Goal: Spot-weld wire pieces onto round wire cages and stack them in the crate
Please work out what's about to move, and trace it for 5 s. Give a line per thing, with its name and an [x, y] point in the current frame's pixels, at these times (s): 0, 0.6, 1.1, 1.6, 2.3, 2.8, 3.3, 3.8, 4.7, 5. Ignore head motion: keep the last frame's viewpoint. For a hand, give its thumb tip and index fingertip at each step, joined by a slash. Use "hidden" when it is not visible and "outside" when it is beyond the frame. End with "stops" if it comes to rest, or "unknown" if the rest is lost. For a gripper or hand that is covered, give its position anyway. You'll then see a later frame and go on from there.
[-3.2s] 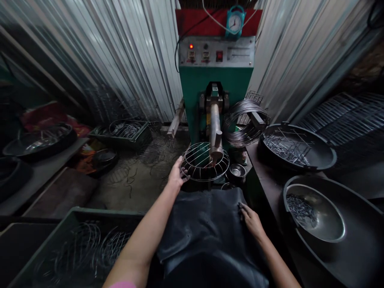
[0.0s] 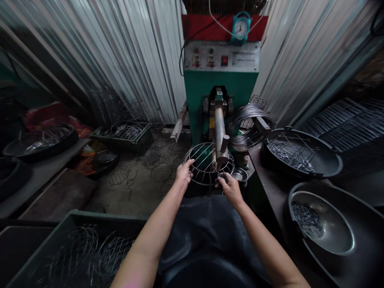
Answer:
round wire cage: [208, 164] [212, 168] [206, 177] [212, 187] [213, 186] stops
left hand: [195, 159]/[189, 164] [213, 157]/[207, 151] [206, 172]/[205, 165] [207, 194]/[205, 183] [212, 194]/[208, 179] [212, 194]/[209, 182] [213, 196]/[210, 181] [214, 193]/[210, 182] [213, 188]/[209, 183] [213, 188]/[209, 184]
right hand: [218, 177]/[217, 177] [249, 208]/[246, 204] [309, 219]/[321, 215] [234, 189]/[230, 188] [226, 194]/[225, 196] [227, 198]/[227, 199] [227, 196]/[226, 197] [224, 187]/[224, 189] [224, 184]/[224, 188] [225, 188]/[224, 189]

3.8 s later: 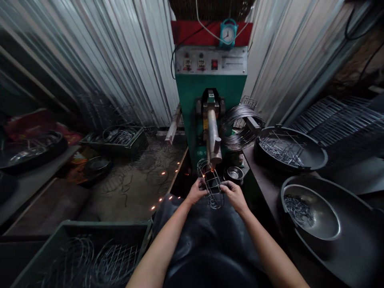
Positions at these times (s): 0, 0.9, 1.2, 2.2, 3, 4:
left hand: [210, 192]/[206, 181] [209, 187]/[206, 182] [209, 187]/[206, 183] [207, 178]/[208, 181] [204, 181]/[204, 180] [211, 190]/[207, 177]

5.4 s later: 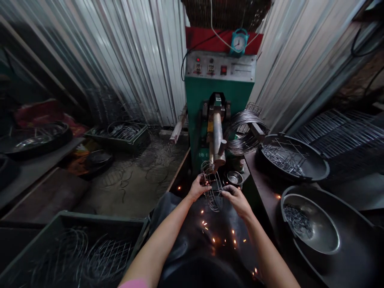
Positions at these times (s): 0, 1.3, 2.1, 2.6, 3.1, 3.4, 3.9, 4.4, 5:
left hand: [212, 187]/[206, 175] [210, 183]/[209, 180] [207, 181]/[207, 184] [205, 176]/[205, 183] [208, 196]/[204, 179] [209, 196]/[210, 184] [207, 194]/[207, 182] [207, 194]/[206, 180] [207, 192]/[206, 177]
right hand: [221, 189]/[221, 189] [218, 178]/[215, 178] [222, 191]/[220, 189] [220, 185]/[219, 186] [221, 193]/[220, 195] [221, 189]/[220, 191] [221, 188]/[220, 189] [219, 185]/[217, 186] [219, 189]/[219, 190]

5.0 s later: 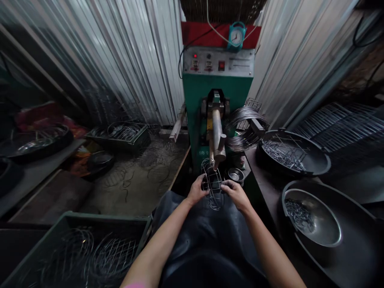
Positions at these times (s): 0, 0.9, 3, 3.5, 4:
round wire grill with parallel bars: hidden hidden [83, 279] [85, 270] [140, 208]
left hand: [209, 190]/[207, 175] [210, 190]/[207, 173] outside [97, 261]/[92, 266] [109, 227]/[105, 223]
right hand: [220, 186]/[220, 188] [222, 194]/[221, 195] unknown

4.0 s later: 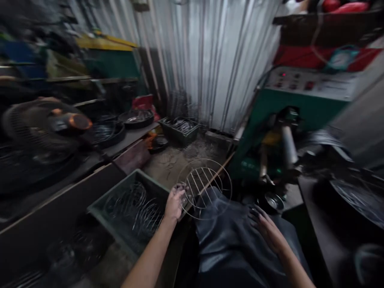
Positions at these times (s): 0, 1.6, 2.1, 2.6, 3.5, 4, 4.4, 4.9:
round wire grill with parallel bars: [204, 189] hidden [264, 232] [258, 234] [256, 240] [261, 237] [266, 235] [276, 236]
plain wire ring: hidden hidden [324, 162] outside hidden hidden [290, 239] [278, 236]

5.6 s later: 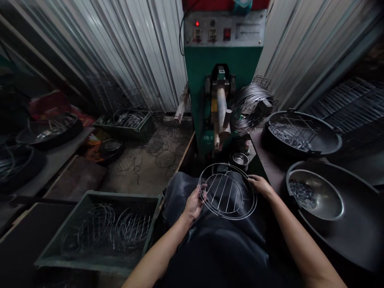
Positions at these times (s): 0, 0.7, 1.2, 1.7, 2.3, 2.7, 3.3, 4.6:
round wire grill with parallel bars: [225, 193] [230, 190] [226, 183] [214, 185] [214, 184] [215, 184] [218, 179] [220, 159]
plain wire ring: [228, 190] [232, 188] [226, 180] [214, 177] [214, 177] [215, 177] [218, 172] [221, 155]
left hand: [200, 184]/[206, 186] [206, 176]/[209, 177] [206, 166]/[209, 167] [202, 177]/[196, 170] [210, 177]/[211, 171] [204, 177]/[208, 176] [206, 179]/[204, 179] [213, 161]/[213, 158]
right hand: [247, 179]/[245, 177] [257, 190]/[259, 185] [241, 195]/[238, 191] [230, 182]/[230, 184] [224, 179]/[225, 181] [224, 178]/[225, 181] [233, 175]/[232, 175] [228, 155]/[230, 159]

